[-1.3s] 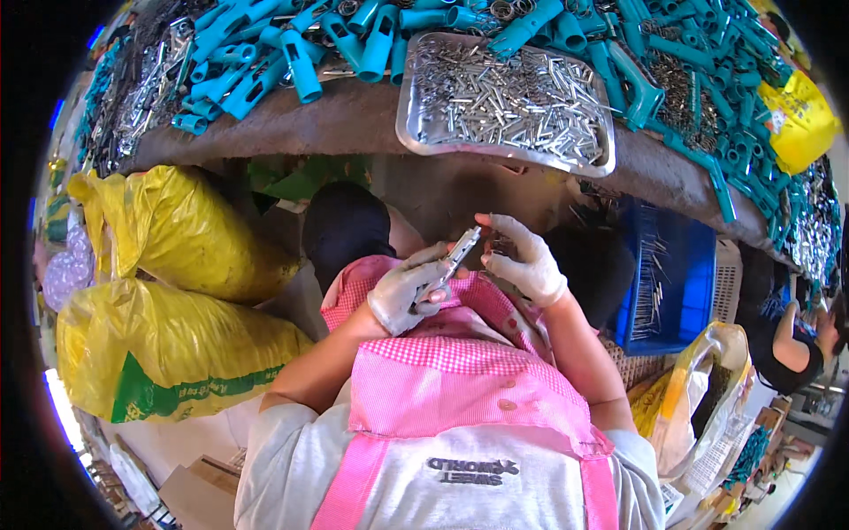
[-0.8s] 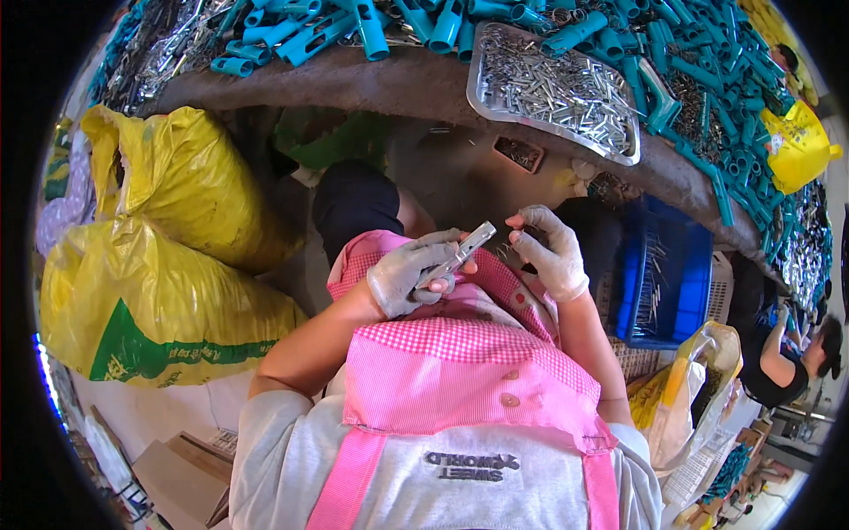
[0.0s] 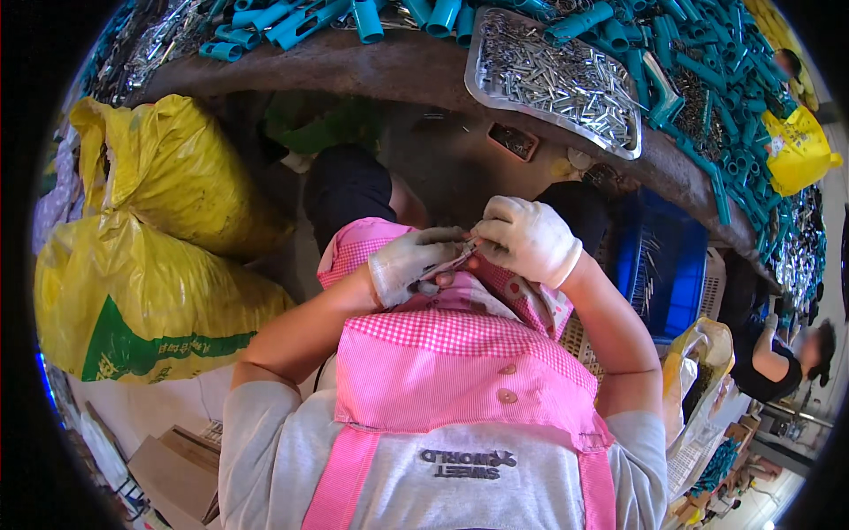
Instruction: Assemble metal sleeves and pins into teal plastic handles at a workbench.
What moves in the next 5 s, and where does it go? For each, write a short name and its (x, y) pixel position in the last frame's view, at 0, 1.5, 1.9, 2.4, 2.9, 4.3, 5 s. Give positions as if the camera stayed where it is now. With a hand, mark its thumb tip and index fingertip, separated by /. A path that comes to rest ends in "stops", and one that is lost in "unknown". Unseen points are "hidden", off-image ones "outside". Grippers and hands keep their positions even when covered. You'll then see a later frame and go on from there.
silver metal sleeve: (447, 264) (455, 188) (479, 210) (459, 235) hidden hidden hidden
slotted teal plastic tube: (580, 24) (624, 19) (592, 170) (522, 217) (499, 240) (512, 180) (500, 188)
small coil spring: hidden (494, 141) (533, 186) hidden hidden hidden hidden
left hand: (456, 250)/(474, 243) (442, 194)/(458, 190) (474, 204)/(480, 206) (480, 200)/(490, 220) (502, 215)/(505, 227) (494, 179)/(510, 187) (485, 240)/(483, 180)
right hand: (491, 245)/(486, 233) (635, 42)/(632, 14) (608, 179)/(601, 159) (557, 183)/(542, 196) (537, 200)/(524, 210) (539, 196)/(530, 183) (504, 197)/(496, 178)

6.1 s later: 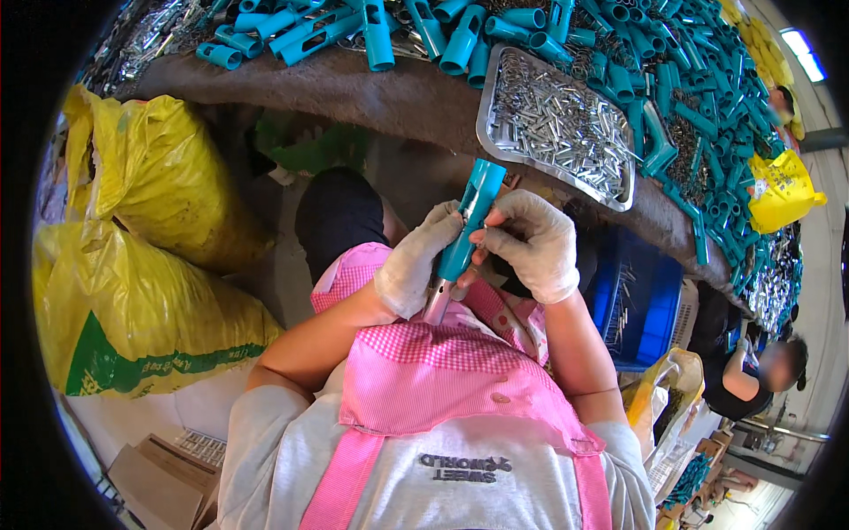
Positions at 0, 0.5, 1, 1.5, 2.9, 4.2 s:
silver metal sleeve: (438, 301) (433, 296) (428, 292) (418, 297) (326, 243) (367, 263)
slotted teal plastic tube: (470, 220) (483, 215) (441, 212) (442, 207) (296, 177) (345, 172)
black grip sleeve: hidden hidden hidden hidden outside (423, 268)
left hand: (452, 207)/(471, 223) (471, 233)/(478, 219) (440, 208)/(446, 217) (424, 195)/(457, 193) (279, 179)/(312, 171) (339, 175)/(360, 177)
right hand: (482, 238)/(490, 225) (481, 231)/(492, 233) (505, 131)/(504, 123) (499, 200)/(497, 189) outside (425, 239)/(429, 235)

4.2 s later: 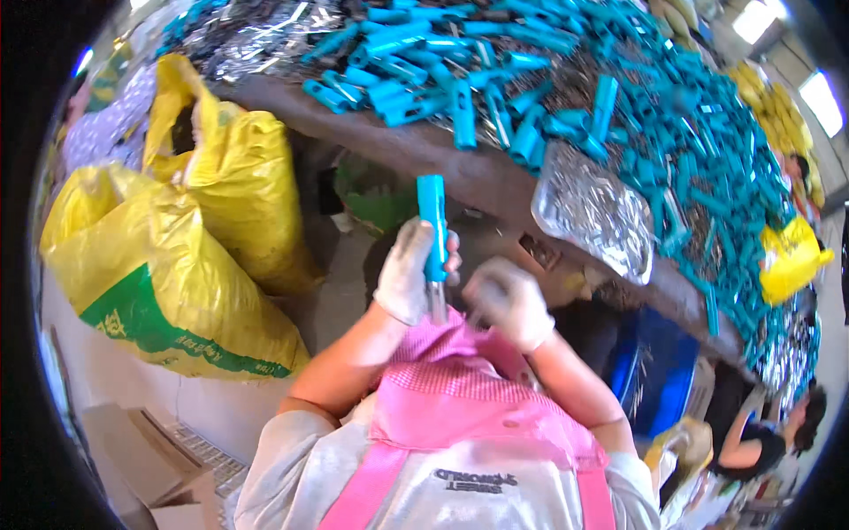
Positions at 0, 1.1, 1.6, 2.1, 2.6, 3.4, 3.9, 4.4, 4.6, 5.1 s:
slotted teal plastic tube: (432, 227) (525, 306) (511, 317) (508, 307) (512, 300) (515, 291) (535, 314) (552, 303) (521, 307) (467, 350)
black grip sleeve: (480, 313) (581, 297) (547, 322) (536, 303) (535, 288) (537, 279) (556, 306) (575, 288) (545, 288) (493, 350)
angled teal plastic handle: (675, 228) (675, 228) (675, 228) (675, 228) (675, 228) (675, 222) (674, 218) (612, 284) (591, 326) (586, 358)
long coil spring: hidden hidden hidden hidden hidden hidden (592, 298) (608, 270) (575, 254) (532, 354)
left hand: (429, 227)/(441, 233) (514, 327)/(509, 295) (505, 333)/(516, 303) (522, 326)/(528, 281) (534, 319)/(525, 275) (541, 305)/(531, 270) (554, 323)/(559, 293) (580, 318)/(584, 284) (548, 333)/(556, 308) (485, 372)/(494, 343)
right hand: (486, 289)/(487, 288) (602, 304)/(593, 273) (550, 333)/(550, 306) (615, 252)/(603, 247) (603, 201)/(607, 195) (635, 222)/(632, 214) (668, 224)/(684, 204) (626, 291)/(639, 254) (580, 337)/(609, 297) (583, 378)/(586, 353)

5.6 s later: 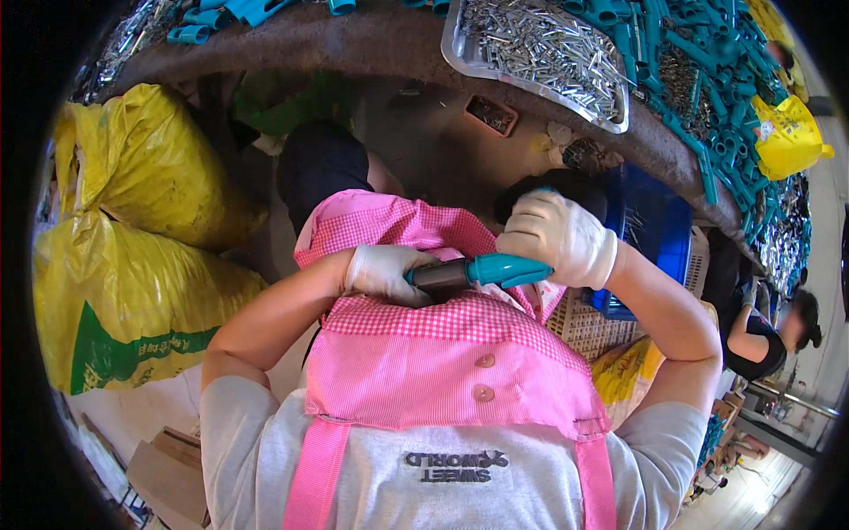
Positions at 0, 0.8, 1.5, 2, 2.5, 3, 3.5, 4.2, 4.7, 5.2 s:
silver metal sleeve: hidden hidden hidden hidden hidden (390, 13) (457, 81) (499, 121) (511, 132) (519, 176)
slotted teal plastic tube: (411, 277) hidden hidden hidden (414, 197) (435, 64) (451, 139) (477, 166) (477, 174) (473, 181)
black grip sleeve: (440, 276) (444, 229) (423, 199) (477, 234) (446, 193) (482, 119) (444, 185) (458, 202) (444, 205) hidden
angled teal plastic handle: (511, 270) (535, 219) (515, 158) (578, 219) (532, 175) (525, 182) (440, 232) (435, 236) (407, 240) (368, 188)
thin metal rod tool: hidden hidden hidden hidden hidden hidden hidden (629, 97) (678, 92) (590, 145)
left hand: (429, 309)/(448, 289) (433, 248)/(433, 210) (442, 232)/(440, 191) (454, 247)/(468, 207) (426, 214)/(442, 174) (410, 63)/(398, 26) (443, 104)/(468, 103) (483, 142)/(499, 145) (494, 153)/(504, 152) (495, 193)/(507, 180)
right hand: (521, 267)/(506, 249) (570, 171)/(549, 141) (622, 145)/(589, 98) (633, 134)/(608, 92) (530, 204)/(518, 165) (528, 201)/(534, 153) (655, 69)/(663, 58) (641, 95)/(647, 80) (672, 91)/(678, 79) (581, 173)/(561, 156)

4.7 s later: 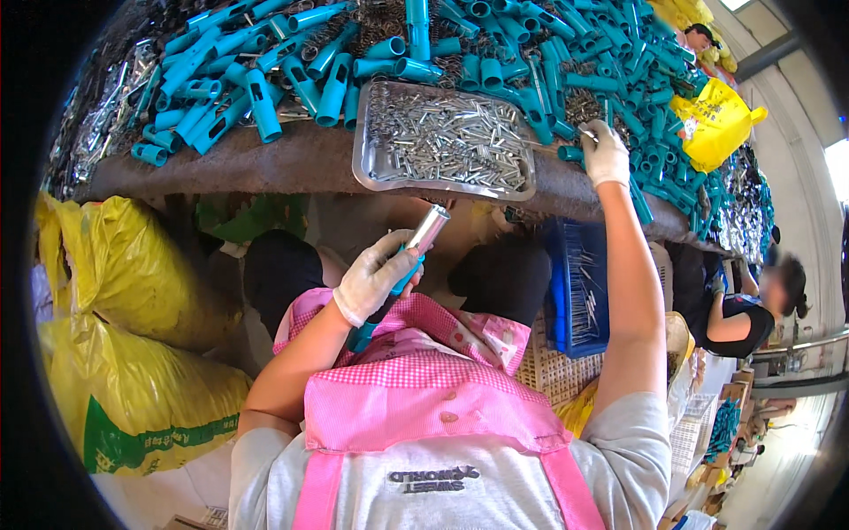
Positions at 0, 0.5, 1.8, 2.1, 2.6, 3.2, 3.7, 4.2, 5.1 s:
silver metal sleeve: (427, 231) (440, 269) (415, 276) (412, 277) (410, 277) (410, 267) (295, 232) hidden hidden
slotted teal plastic tube: (405, 274) (402, 282) hidden hidden hidden (375, 280) (334, 254) hidden hidden
black grip sleeve: (382, 306) hidden hidden hidden hidden hidden (383, 283) hidden hidden
angled teal plastic handle: (359, 338) (318, 301) (243, 277) (239, 275) (237, 274) (254, 295) (442, 317) (423, 336) (380, 285)
thin metal rod tool: (588, 134) (487, 235) (449, 270) (446, 272) (442, 273) (451, 252) hidden hidden hidden
left hand: (414, 254)/(426, 248) (421, 290)/(431, 273) (383, 290)/(386, 266) (377, 291)/(379, 267) (377, 291)/(379, 268) (391, 287)/(385, 263) (272, 179)/(276, 171) (393, 322)/(390, 320) (382, 260)/(380, 266)
right hand: (582, 135)/(586, 121) (486, 259)/(461, 254) (448, 273)/(434, 264) (443, 276)/(432, 253) (440, 279)/(427, 258) (443, 260)/(432, 259) (429, 336)/(428, 287) (418, 349)/(419, 318) (382, 291)/(392, 282)

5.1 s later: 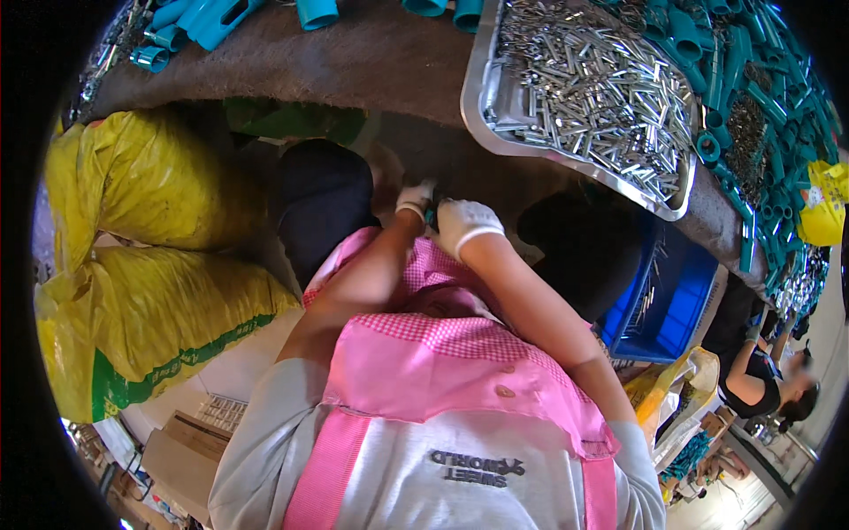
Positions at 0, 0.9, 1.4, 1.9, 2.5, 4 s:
angled teal plastic handle: (431, 215) (536, 413) (583, 505) hidden hidden hidden
left hand: (439, 182)/(434, 185) (448, 189)/(437, 194) (401, 185)/(404, 191) (409, 217)/(405, 194) (440, 247)/(438, 233) (414, 94)/(446, 80)
right hand: (434, 232)/(448, 219) (447, 239)/(448, 238) (566, 529)/(579, 509) (496, 399)/(497, 396) (572, 355)/(568, 345) outside

